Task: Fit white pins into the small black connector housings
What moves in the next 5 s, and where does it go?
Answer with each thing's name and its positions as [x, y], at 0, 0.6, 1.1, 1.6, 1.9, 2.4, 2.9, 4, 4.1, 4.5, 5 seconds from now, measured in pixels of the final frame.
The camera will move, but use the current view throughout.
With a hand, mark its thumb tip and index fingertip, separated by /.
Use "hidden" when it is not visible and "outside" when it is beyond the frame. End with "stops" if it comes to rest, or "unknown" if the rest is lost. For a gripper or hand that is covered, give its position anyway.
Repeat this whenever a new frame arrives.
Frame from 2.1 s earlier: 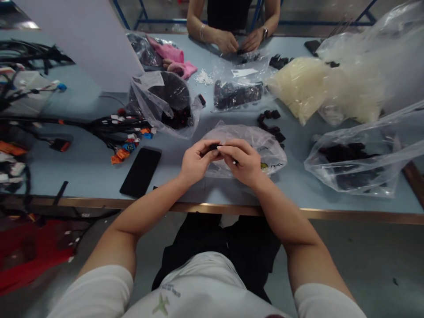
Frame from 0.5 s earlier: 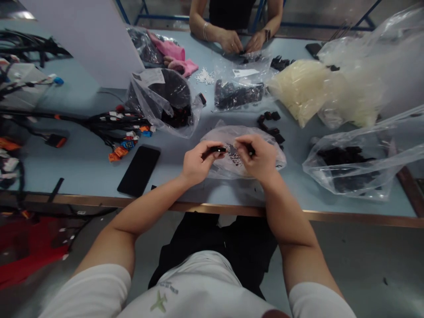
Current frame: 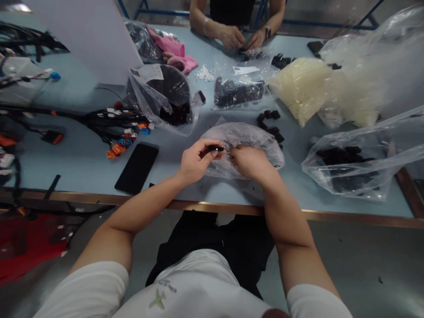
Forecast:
black pen-shaped insertion tool: hidden hidden [244, 149] [249, 146] [240, 152] [240, 153] [233, 163] [248, 151] stops
right hand: [233, 157]/[232, 159] [235, 155]/[231, 158] [235, 150]/[229, 151] [232, 146]/[231, 146] [222, 152]/[221, 152] [222, 151]/[221, 151] [223, 153]/[214, 151] [233, 146]/[233, 146] [232, 147]/[232, 149] [231, 149]/[230, 153] [230, 150]/[230, 155]

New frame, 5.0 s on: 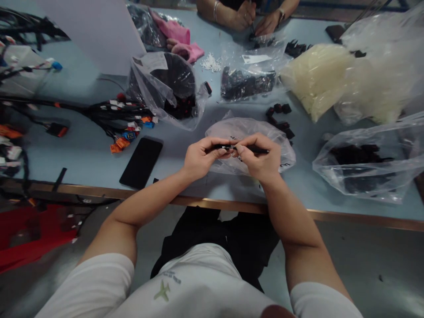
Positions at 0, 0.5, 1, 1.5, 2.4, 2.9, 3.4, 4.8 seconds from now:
small black connector housing: [225, 148] [225, 149] [226, 149] [226, 150] [256, 122] hidden hidden hidden
black pen-shaped insertion tool: [254, 149] [253, 151] [256, 151] [253, 154] [279, 137] [291, 124] [289, 127] hidden
right hand: [238, 146]/[237, 151] [236, 148]/[236, 153] [238, 147]/[238, 152] [237, 152]/[235, 156] [260, 129]/[258, 125] [285, 121]/[284, 117] [285, 121]/[285, 111] [240, 151]/[230, 150]

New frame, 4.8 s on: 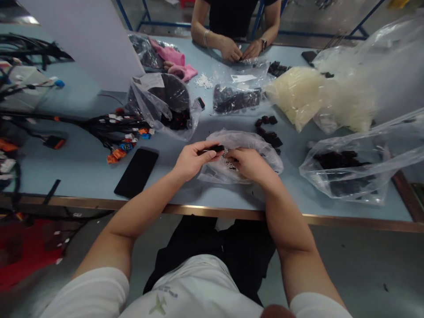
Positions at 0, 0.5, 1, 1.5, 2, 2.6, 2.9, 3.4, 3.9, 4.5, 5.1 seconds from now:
black pen-shaped insertion tool: hidden [245, 155] [240, 162] [240, 164] [235, 169] hidden hidden hidden hidden [240, 158] [240, 160]
left hand: [220, 152]/[220, 143] [220, 155]/[220, 146] [222, 158]/[223, 149] [221, 159]/[223, 150] [220, 156]/[222, 150] [218, 153]/[218, 151] [219, 156]/[219, 145] [220, 157]/[218, 147] [220, 157]/[218, 147] [221, 157]/[219, 148] [219, 160]/[226, 154]
right hand: [233, 159]/[224, 159] [234, 152]/[228, 152] [227, 155]/[221, 154] [226, 155]/[220, 156] [226, 158]/[215, 153] [231, 159]/[226, 158] [229, 162]/[227, 164] [229, 161]/[226, 163] [230, 163]/[227, 165] [233, 158]/[230, 159] [233, 155]/[227, 158]

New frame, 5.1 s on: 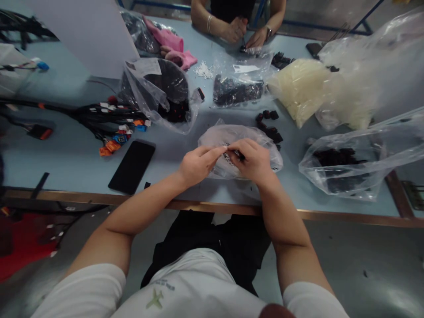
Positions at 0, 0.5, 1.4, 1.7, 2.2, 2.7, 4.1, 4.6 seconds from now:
black pen-shaped insertion tool: [239, 155] [239, 156] [227, 167] [246, 154] [253, 148] [251, 150] stops
left hand: [218, 155]/[226, 149] [219, 153]/[221, 146] [219, 150]/[218, 146] [217, 147]/[217, 140] [221, 151]/[220, 143] [222, 151]/[221, 146] stops
right hand: [232, 150]/[226, 153] [229, 152]/[225, 153] [224, 156]/[213, 148] [237, 147]/[226, 137] [240, 141]/[235, 146] [233, 146]/[234, 150] [232, 148]/[234, 152] [231, 150]/[233, 153]

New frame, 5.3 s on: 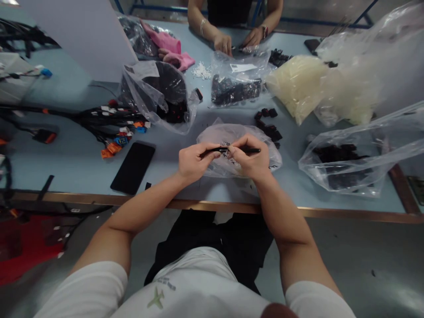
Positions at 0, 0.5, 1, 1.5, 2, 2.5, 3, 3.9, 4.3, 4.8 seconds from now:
small black connector housing: [221, 149] [221, 149] [221, 148] [241, 146] [265, 143] [294, 140] stops
black pen-shaped insertion tool: [247, 150] [248, 149] [255, 146] [279, 129] [284, 139] [248, 150] hidden hidden [244, 150] [249, 150]
left hand: [221, 152]/[222, 146] [220, 151]/[220, 145] [219, 150]/[219, 144] [219, 150]/[216, 142] [175, 126]/[183, 118] [175, 127]/[178, 123] [185, 130]/[184, 120] [224, 155]/[219, 136] [222, 149]/[221, 144] [219, 143]/[219, 138]
right hand: [228, 147]/[232, 151] [230, 147]/[232, 151] [237, 141]/[234, 142] [267, 125]/[269, 126] [272, 124]/[270, 136] [233, 147]/[233, 152] [234, 150]/[223, 147] [227, 156]/[225, 160] [233, 148]/[226, 147] [232, 143]/[226, 141]

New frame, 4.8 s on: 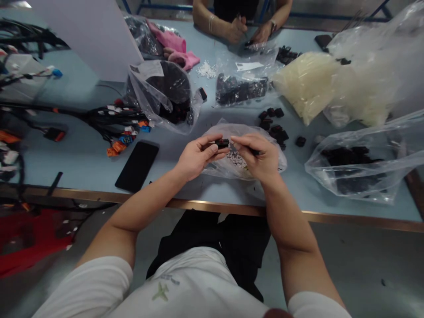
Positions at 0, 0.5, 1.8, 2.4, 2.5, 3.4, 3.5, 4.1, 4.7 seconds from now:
small black connector housing: [223, 143] [223, 148] [222, 151] [223, 156] [223, 152] [223, 149] [224, 150] [223, 151] [222, 153]
black pen-shaped insertion tool: [252, 151] [246, 157] [243, 154] [241, 153] [243, 151] [249, 147] [252, 147] [246, 151] [244, 154]
left hand: [222, 143]/[222, 138] [226, 149]/[224, 144] [228, 152]/[226, 147] [228, 158]/[231, 150] [226, 153]/[229, 147] [227, 152]/[225, 143] [227, 152]/[226, 144] [227, 154]/[228, 146] [220, 154]/[229, 148]
right hand: [236, 144]/[230, 141] [230, 148]/[227, 150] [225, 152]/[226, 150] [223, 159]/[226, 158] [226, 155]/[226, 152] [234, 150]/[234, 149] [235, 148]/[234, 147] [226, 153]/[231, 154] [224, 157]/[229, 159]

